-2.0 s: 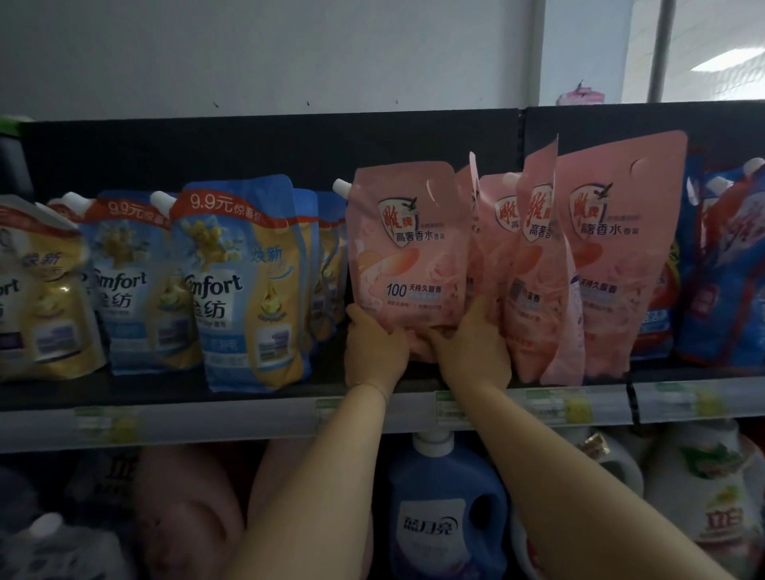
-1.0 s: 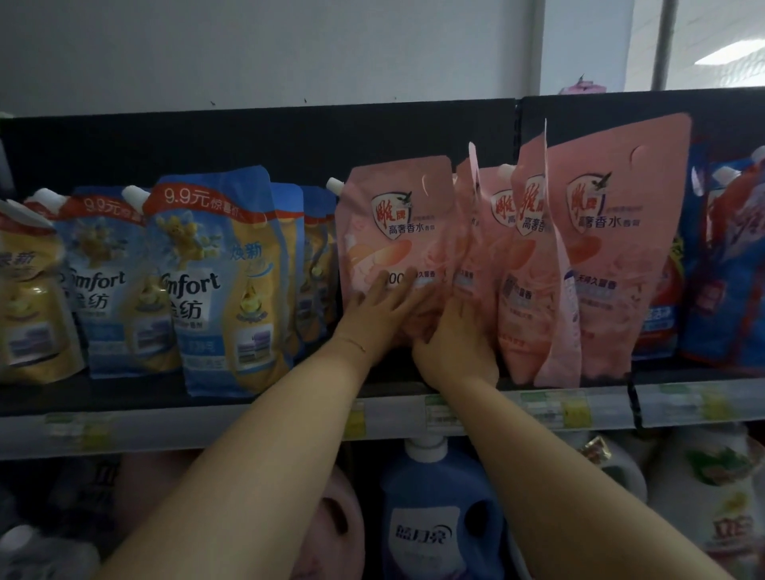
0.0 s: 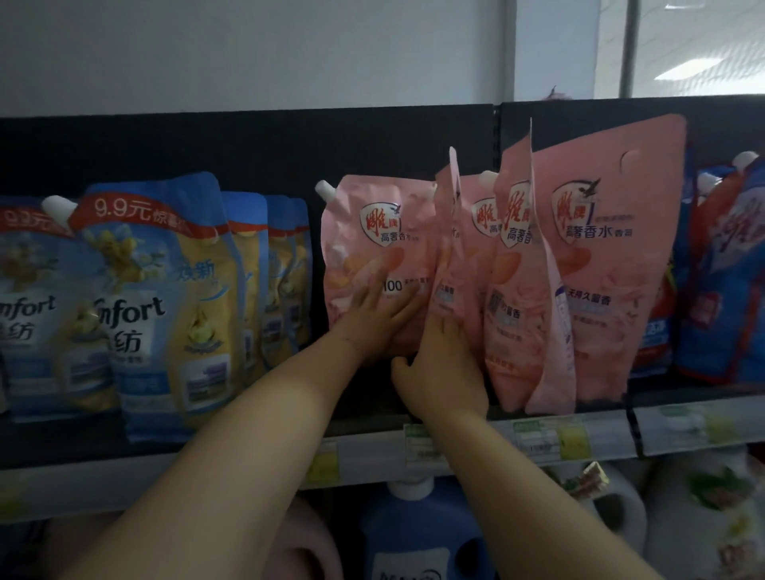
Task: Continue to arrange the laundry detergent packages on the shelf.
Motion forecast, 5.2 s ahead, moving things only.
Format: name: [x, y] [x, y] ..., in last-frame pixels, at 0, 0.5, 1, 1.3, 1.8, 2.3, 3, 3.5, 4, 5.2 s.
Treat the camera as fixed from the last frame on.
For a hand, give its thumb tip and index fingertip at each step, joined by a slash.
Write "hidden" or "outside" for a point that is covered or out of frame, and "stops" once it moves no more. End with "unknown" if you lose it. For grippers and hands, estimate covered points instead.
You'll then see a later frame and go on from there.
pink detergent pouch: [380, 261] [379, 260] [362, 263] [362, 263] [362, 263] [362, 263] [362, 263] [362, 263] [362, 263] hidden
pink detergent pouch: [454, 257] [451, 260] [454, 268] [445, 266] [431, 265] [444, 268] [426, 284] [416, 284] [425, 261] [363, 264]
left hand: [408, 340]/[424, 288] [427, 303]/[423, 316] [400, 363]/[410, 360] [376, 378]/[377, 380] [370, 367]/[371, 359] [345, 320]/[350, 326] [373, 274]/[398, 304] [383, 271]/[386, 272] [364, 255]/[384, 265] [366, 374]/[319, 322]
right hand: [403, 351]/[427, 309] [443, 329]/[473, 316] [463, 332]/[459, 331] [433, 333]/[440, 341] [376, 336]/[448, 287] [447, 277]/[454, 275] [453, 242]/[446, 274] [439, 250]/[445, 301] [443, 259]/[437, 290] [356, 371]/[392, 269]

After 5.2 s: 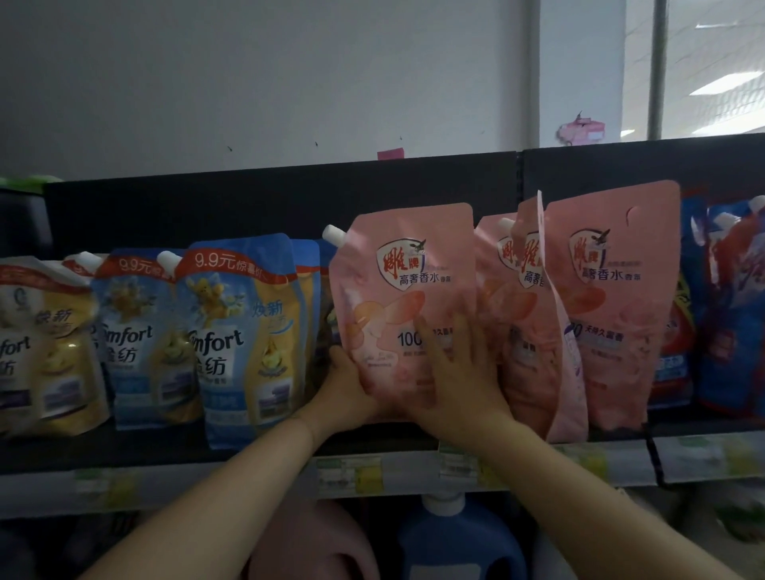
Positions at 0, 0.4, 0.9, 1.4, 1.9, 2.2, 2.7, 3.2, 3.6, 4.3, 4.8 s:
pink detergent pouch: [406, 309] [421, 303] [414, 300] [438, 305] [517, 323] stops
pink detergent pouch: [547, 321] [547, 321] [547, 321] [547, 321] [562, 309] [543, 310] [481, 313] [501, 315] [487, 315] [477, 316] [430, 319]
pink detergent pouch: [613, 303] [613, 303] [613, 303] [613, 303] [613, 303] [616, 302] [602, 306] [576, 315] [563, 299] [546, 297] [492, 305]
left hand: [403, 398]/[362, 350] [366, 333]/[409, 337] [399, 384]/[355, 336] [419, 358]/[392, 329] [584, 390]/[521, 342] [582, 377]/[523, 334] [489, 384]/[464, 342] [515, 384]/[505, 357] [560, 357]/[544, 337] [550, 354]/[540, 351] [502, 338]/[475, 341]
right hand: [396, 395]/[427, 307] [452, 389]/[437, 307] unknown

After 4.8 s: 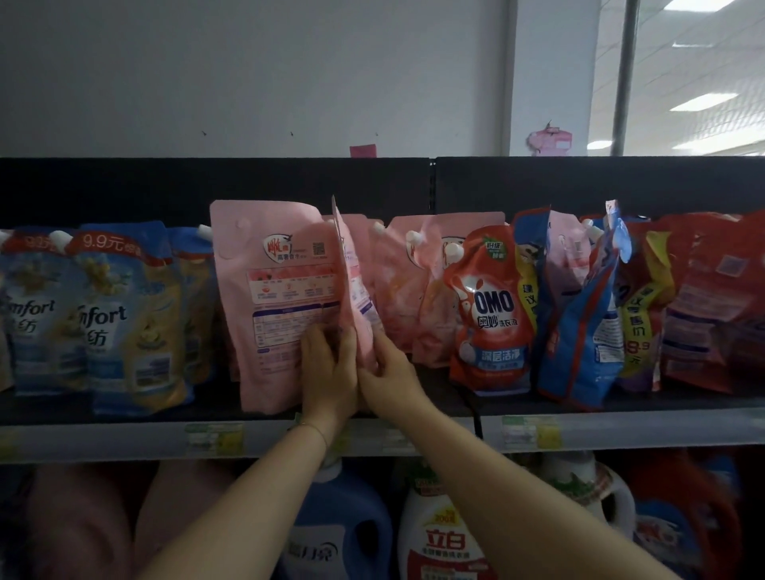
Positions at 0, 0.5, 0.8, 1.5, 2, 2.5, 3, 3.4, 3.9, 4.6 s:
pink detergent pouch: [356, 297] [370, 300] [368, 298] [370, 297] [367, 293] [369, 295] [372, 297] [418, 293] [421, 302] [408, 294]
pink detergent pouch: [439, 285] [440, 282] [438, 285] [447, 280] [413, 283] [417, 283] [421, 288] hidden hidden hidden
red OMO detergent pouch: [493, 309] [493, 309] [495, 302] [497, 304] [489, 308] [487, 307] [498, 313] [498, 313] [513, 307] [521, 290]
blue detergent pouch with red border: [532, 251] [532, 251] [532, 251] [545, 266] stops
left hand: [353, 325]/[345, 327] [389, 345]/[355, 339] [387, 343]/[352, 337] [386, 341]/[354, 344] [386, 342]/[353, 346] [387, 341]/[355, 345] [399, 342]/[358, 345] [466, 376]/[419, 323] [438, 377]/[441, 303] [427, 345]/[423, 281]
right hand: [350, 363]/[349, 329] [416, 350]/[415, 340] [446, 343]/[441, 343] [426, 334]/[438, 329] [397, 321]/[403, 320] [406, 336]/[420, 309] [395, 339]/[387, 353] [429, 344]/[421, 340] [448, 338]/[461, 308] [444, 335]/[494, 278]

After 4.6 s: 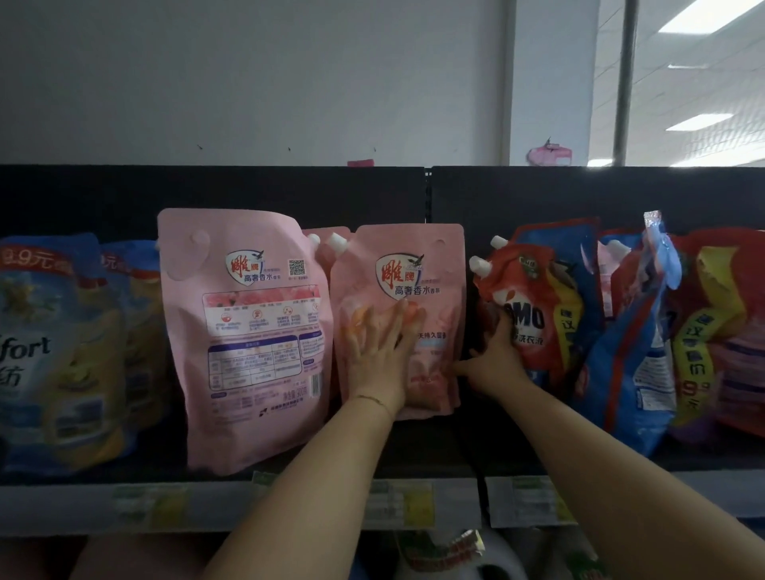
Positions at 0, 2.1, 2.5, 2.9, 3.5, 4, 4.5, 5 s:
pink detergent pouch: hidden hidden hidden hidden hidden [322, 280] [334, 296] [327, 295]
pink detergent pouch: [249, 337] [319, 312] [334, 337] [375, 337] [261, 334] [238, 337] stops
red OMO detergent pouch: [532, 317] [511, 334] stops
left hand: [421, 378]/[416, 303] [342, 349]/[344, 383] [291, 384]/[267, 383] [285, 403]/[248, 393] [256, 370]/[202, 369] [204, 373]/[173, 390] [204, 373]/[165, 385] [188, 377]/[163, 386]
right hand: [441, 367]/[498, 300] [322, 440]/[320, 390] [334, 436]/[333, 397] [377, 439]/[363, 403] [280, 428]/[264, 403] [334, 392]/[304, 374] [277, 380]/[274, 386] [293, 379]/[281, 384]

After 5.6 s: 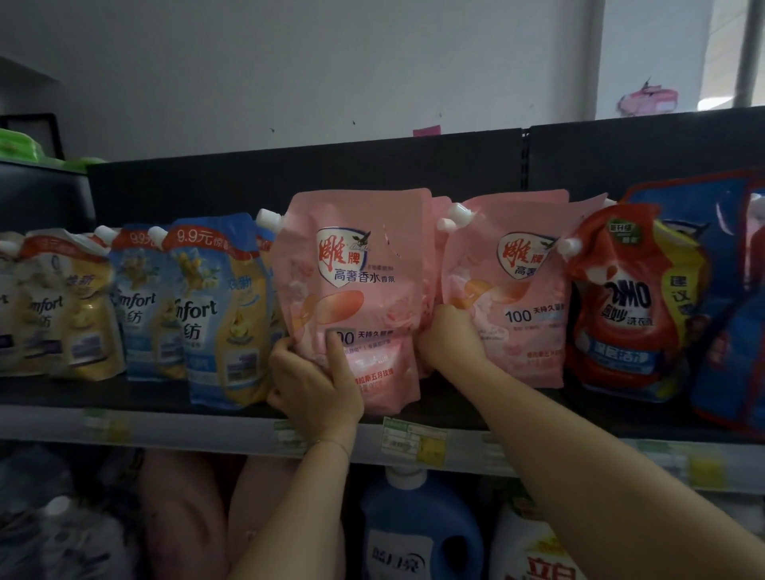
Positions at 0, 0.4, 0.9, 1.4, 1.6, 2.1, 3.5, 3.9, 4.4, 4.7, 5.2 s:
pink detergent pouch: [438, 273] [447, 275] hidden hidden hidden [454, 284] stops
pink detergent pouch: [353, 301] [356, 300] [371, 296] stops
red OMO detergent pouch: [633, 301] [633, 301] [633, 301] [633, 301] [633, 301] [630, 278] [631, 293] [658, 295] [694, 294] [650, 298] [669, 291]
blue detergent pouch with red trim: [733, 347] [733, 347] [733, 347] [733, 347] [733, 347] [733, 347] [733, 347] outside outside outside outside
left hand: [330, 332]/[300, 343] [348, 328]/[296, 327] [374, 312]/[317, 290] [443, 342]/[441, 318] [526, 362]/[534, 331] [654, 352]/[572, 290] [529, 347]/[513, 287] [530, 345]/[495, 275] [526, 348]/[487, 277] [531, 348]/[485, 275] [534, 347]/[481, 275]
right hand: [424, 327]/[422, 336] [433, 319]/[441, 324] [402, 330]/[417, 331] [471, 331]/[485, 330] [531, 336]/[540, 336] [658, 350]/[656, 351] [569, 365]/[558, 335] [607, 356]/[596, 292] [636, 360]/[633, 286] [576, 336]/[574, 326] [597, 266]/[582, 277]

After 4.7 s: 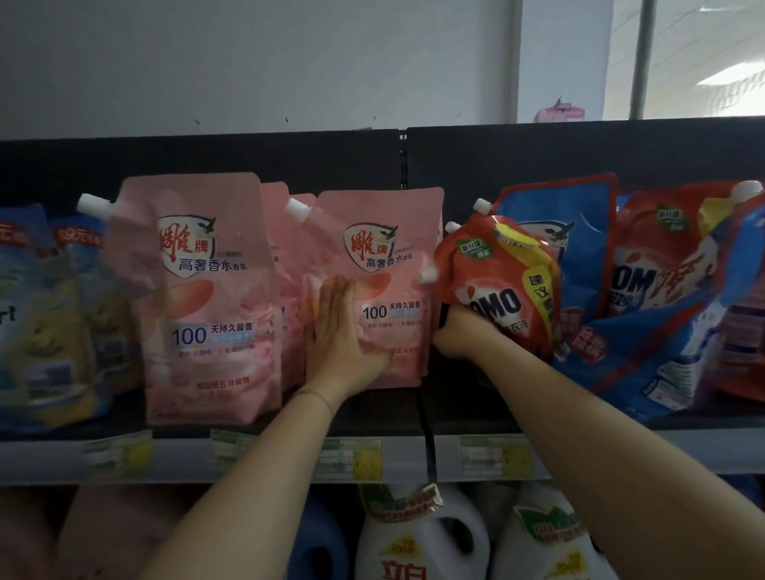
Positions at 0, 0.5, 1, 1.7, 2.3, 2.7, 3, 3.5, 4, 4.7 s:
red OMO detergent pouch: [502, 297] [518, 289] [525, 293] [514, 288] [564, 294] [563, 294] [550, 288] [549, 296] stops
blue detergent pouch with red trim: [669, 329] [669, 329] [669, 329] [669, 329] [719, 321] [759, 330] [755, 381] hidden hidden hidden
right hand: [436, 335]/[440, 325] [451, 266]/[446, 277] [437, 246]/[429, 258] [446, 365]/[439, 315] [493, 372]/[487, 326] [501, 373]/[489, 327] [461, 348]/[457, 322] [430, 320]/[433, 311] [417, 306]/[419, 317] [414, 315]/[408, 326]

